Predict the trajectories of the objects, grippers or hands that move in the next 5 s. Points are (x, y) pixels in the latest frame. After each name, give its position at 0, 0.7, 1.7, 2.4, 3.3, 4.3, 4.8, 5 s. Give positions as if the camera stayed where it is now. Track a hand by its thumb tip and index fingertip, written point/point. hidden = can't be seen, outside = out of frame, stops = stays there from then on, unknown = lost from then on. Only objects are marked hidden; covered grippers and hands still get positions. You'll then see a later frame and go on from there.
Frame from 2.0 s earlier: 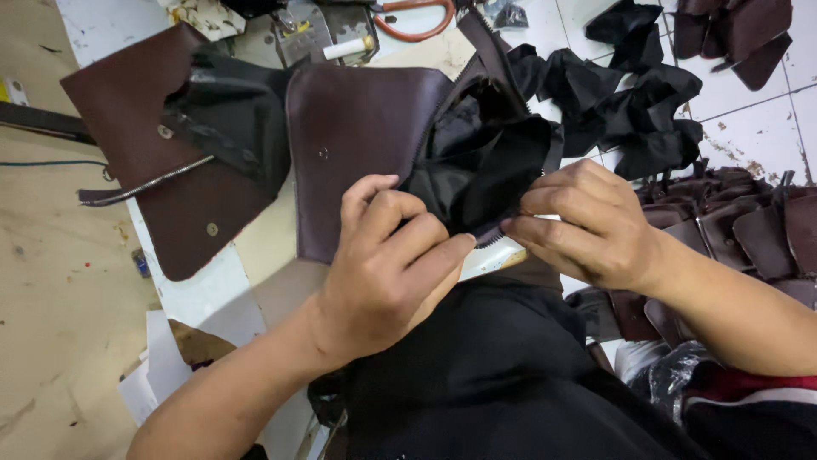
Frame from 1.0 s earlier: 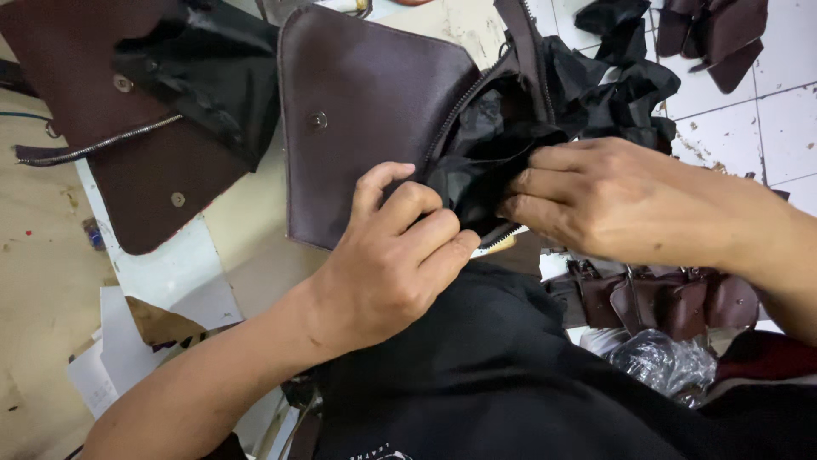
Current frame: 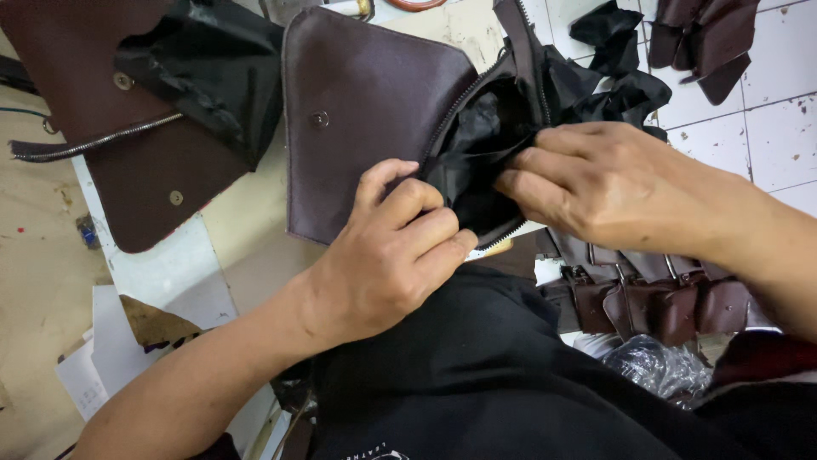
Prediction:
brown leather zip pouch with black lining: (426, 134) (424, 137) (428, 141) (438, 131) (495, 129) (495, 139) (486, 146) (490, 146)
left hand: (459, 223)/(460, 238) (454, 216)/(452, 232) (456, 225)/(456, 227) (466, 222)/(460, 197) (510, 138)/(502, 147) (462, 124)/(527, 154) (455, 126)/(497, 162) (461, 133)/(499, 164)
right hand: (513, 187)/(512, 180) (536, 198)/(483, 210) (479, 227)/(486, 219) (485, 232)/(476, 201) (533, 192)/(528, 171) (542, 193)/(535, 171) (535, 197)/(531, 175) (535, 194)/(534, 177)

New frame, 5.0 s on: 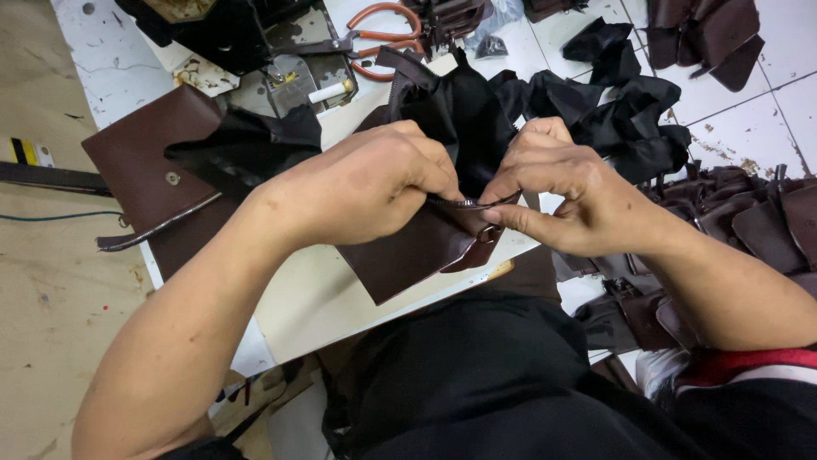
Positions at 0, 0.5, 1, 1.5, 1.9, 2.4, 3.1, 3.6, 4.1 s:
brown leather zip pouch with black lining: (440, 189) (446, 187) (440, 185) (448, 185) (456, 187) (460, 186) (463, 187) stops
left hand: (415, 183)/(456, 201) (415, 186)/(462, 201) (417, 170)/(449, 195) (460, 221)/(452, 207) (465, 233)/(455, 211) (472, 233)/(467, 194) (475, 234)/(459, 215) (482, 238)/(457, 241) (480, 242)/(452, 249)
right hand: (484, 223)/(482, 208) (487, 225)/(482, 209) (491, 216)/(486, 203) (497, 220)/(493, 210) (494, 230)/(488, 219) (495, 230)/(494, 214) (504, 228)/(502, 223) (500, 241)/(499, 233) (500, 247)/(506, 241)

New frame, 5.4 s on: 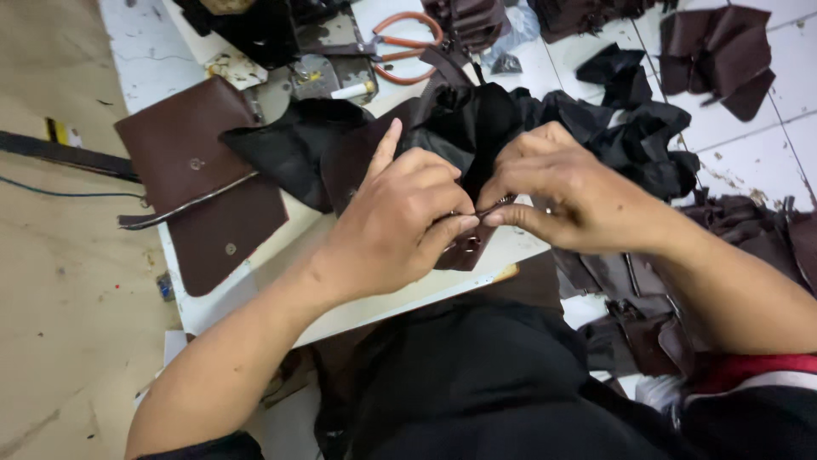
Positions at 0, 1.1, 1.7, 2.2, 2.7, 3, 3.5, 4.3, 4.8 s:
brown leather zip pouch with black lining: (449, 172) (411, 198) (387, 218) (358, 226) (355, 222) (403, 226) (449, 251) (425, 275) (431, 262)
left hand: (471, 224)/(461, 221) (413, 216)/(404, 225) (380, 239)/(379, 235) (301, 255)/(324, 259) (310, 275)/(329, 238) (330, 270)/(337, 285) (302, 199)/(311, 176) (395, 248)/(399, 244) (391, 240)/(394, 224)
right hand: (490, 229)/(482, 211) (432, 212)/(428, 204) (402, 235)/(389, 220) (410, 182)/(387, 159) (443, 171)/(392, 129) (521, 294)/(469, 251) (486, 259)/(469, 181) (422, 285)/(406, 219) (429, 385)/(415, 322)

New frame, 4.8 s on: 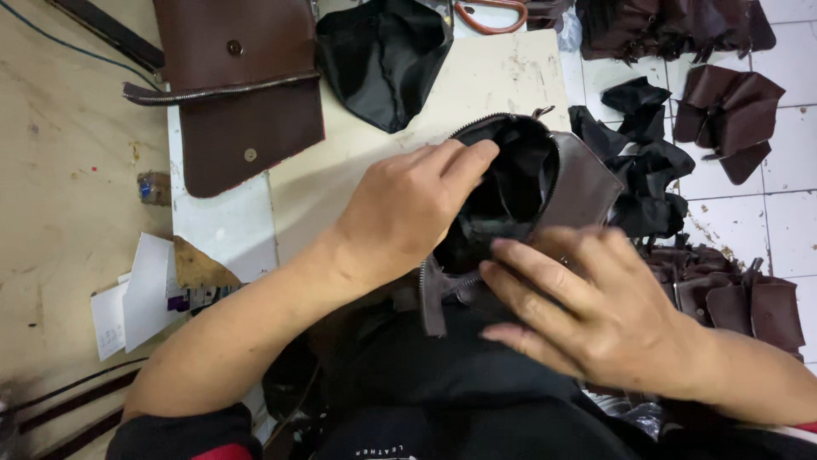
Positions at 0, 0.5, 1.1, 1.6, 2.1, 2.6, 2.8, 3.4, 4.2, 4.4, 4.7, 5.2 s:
brown leather zip pouch with black lining: (513, 204) (519, 205) (513, 218) (517, 217) (514, 210) (527, 191) (549, 150) (547, 146) (538, 141) stops
left hand: (473, 172)/(487, 153) (463, 189)/(502, 152) (457, 222)/(463, 201) (452, 228)/(459, 213) (436, 250)/(457, 251) (474, 243)/(480, 250) (501, 223)/(509, 224) (488, 202)/(501, 204) (479, 215)/(470, 225) (473, 215)/(475, 225) (477, 224)/(472, 228) (479, 231)/(476, 233)
right hand: (480, 332)/(485, 262) (463, 304)/(486, 253) (481, 246)/(482, 187) (480, 230)/(482, 223) (488, 232)/(482, 221) (500, 240)/(501, 227) (533, 210)/(523, 202) (519, 213)/(509, 198) (512, 217)/(505, 186) (509, 249)/(503, 219) (517, 248)/(499, 237) (535, 214)/(535, 198)

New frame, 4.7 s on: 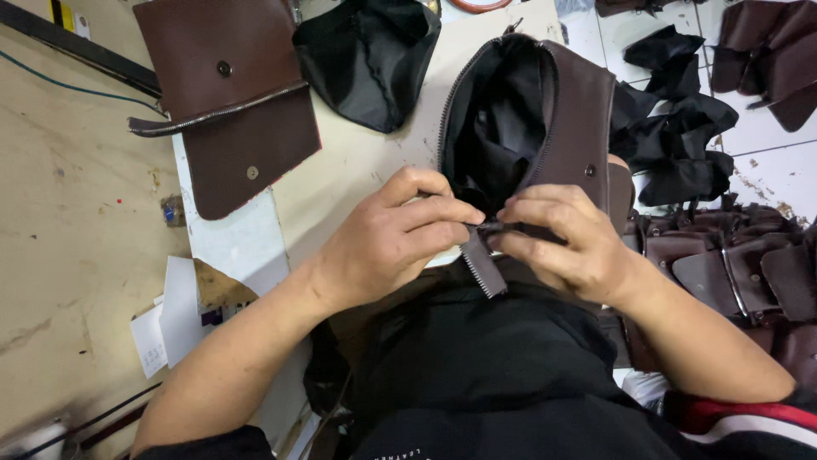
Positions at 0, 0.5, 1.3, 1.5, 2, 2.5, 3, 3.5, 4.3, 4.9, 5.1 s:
left hand: (468, 229)/(464, 233) (470, 236)/(469, 237) (465, 221)/(483, 233) (472, 218)/(486, 236) (475, 221)/(487, 234) (475, 222)/(486, 233) (473, 223)/(485, 233) (468, 220)/(480, 236) (467, 219)/(481, 237) (468, 227)/(478, 235) (472, 227)/(478, 243)
right hand: (516, 248)/(498, 236) (533, 209)/(530, 193) (508, 208)/(489, 197) (508, 208)/(483, 196) (498, 219)/(487, 211) (496, 225)/(487, 214) (500, 213)/(477, 210) (494, 211)/(488, 205) (497, 227)/(486, 220) (497, 224)/(493, 208) (501, 217)/(498, 208)

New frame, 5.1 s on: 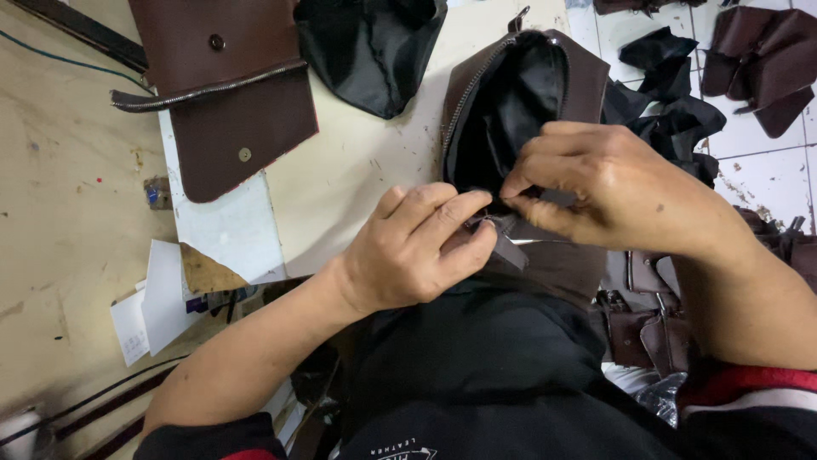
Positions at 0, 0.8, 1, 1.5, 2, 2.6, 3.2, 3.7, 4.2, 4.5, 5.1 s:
brown leather zip pouch with black lining: (523, 130) (530, 130) (528, 129) (533, 126) (520, 124) (521, 138) (525, 143) (529, 141) (526, 142) (521, 149) (514, 150)
left hand: (482, 218)/(486, 235) (486, 223)/(493, 238) (487, 227)/(492, 237) (472, 217)/(488, 230) (478, 197)/(486, 203) (463, 213)/(469, 215) (457, 193)/(464, 214) (460, 197)/(463, 220) (450, 236)/(463, 213) (424, 234)/(419, 254) (436, 239)/(426, 253)
right hand: (509, 210)/(506, 200) (514, 230)/(498, 220) (522, 227)/(495, 223) (523, 231)/(495, 223) (519, 204)/(500, 189) (509, 212)/(511, 198) (505, 219)/(497, 200) (505, 219)/(497, 207) (496, 234)/(493, 221) (492, 238)/(482, 226) (490, 240)/(474, 223)

